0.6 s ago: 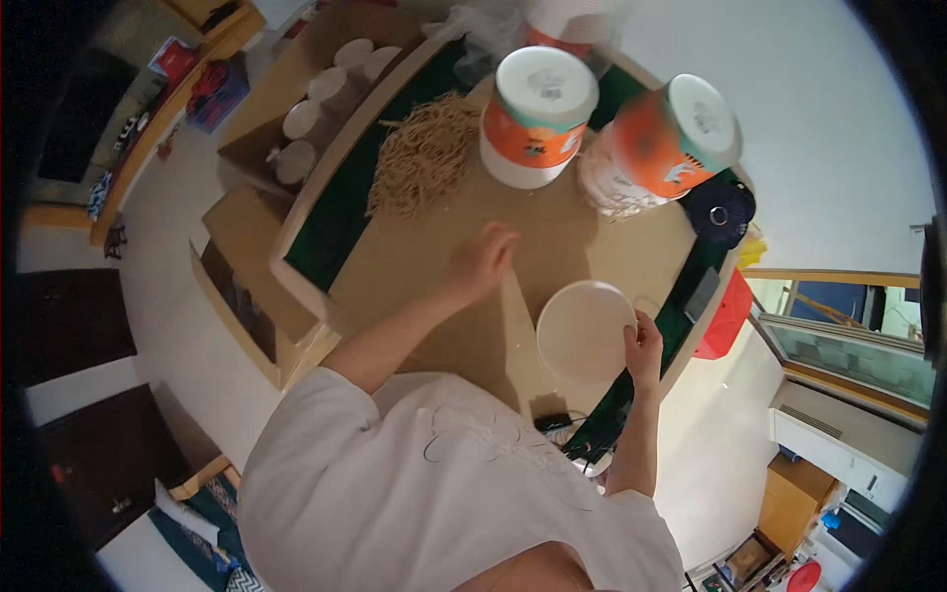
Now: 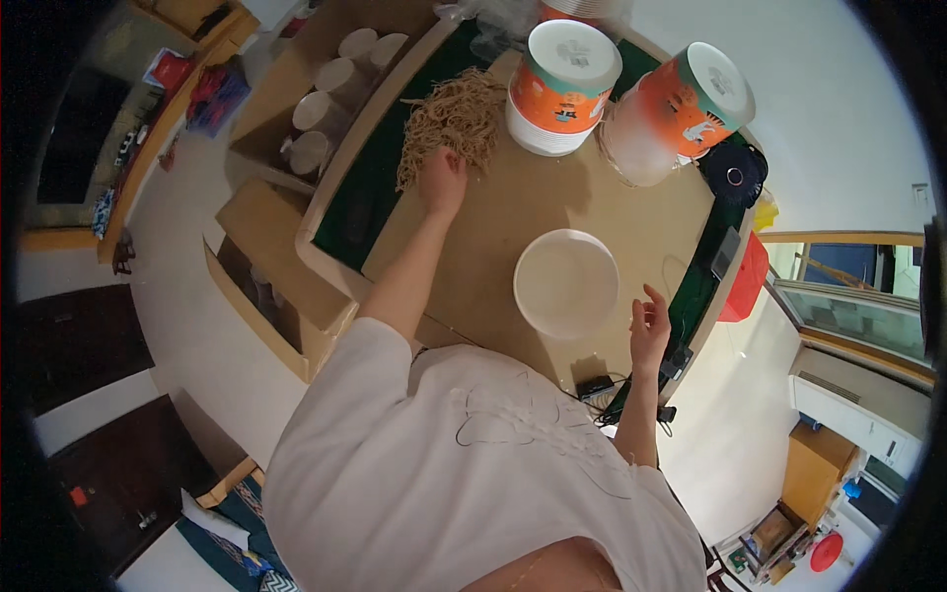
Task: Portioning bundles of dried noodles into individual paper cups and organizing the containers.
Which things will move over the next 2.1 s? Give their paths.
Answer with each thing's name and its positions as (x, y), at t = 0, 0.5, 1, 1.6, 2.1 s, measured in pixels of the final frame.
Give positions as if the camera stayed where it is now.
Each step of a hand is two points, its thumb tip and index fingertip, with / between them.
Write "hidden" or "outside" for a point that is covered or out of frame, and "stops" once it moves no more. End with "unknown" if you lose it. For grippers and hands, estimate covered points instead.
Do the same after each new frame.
left hand: (461, 164)/(453, 158) (456, 184)/(456, 182) (455, 192)/(455, 179) (462, 171)/(459, 167) (408, 146)/(408, 149)
right hand: (637, 303)/(646, 287) (639, 331)/(643, 316) (616, 333)/(617, 320) (631, 323)/(631, 311) (617, 333)/(616, 320)

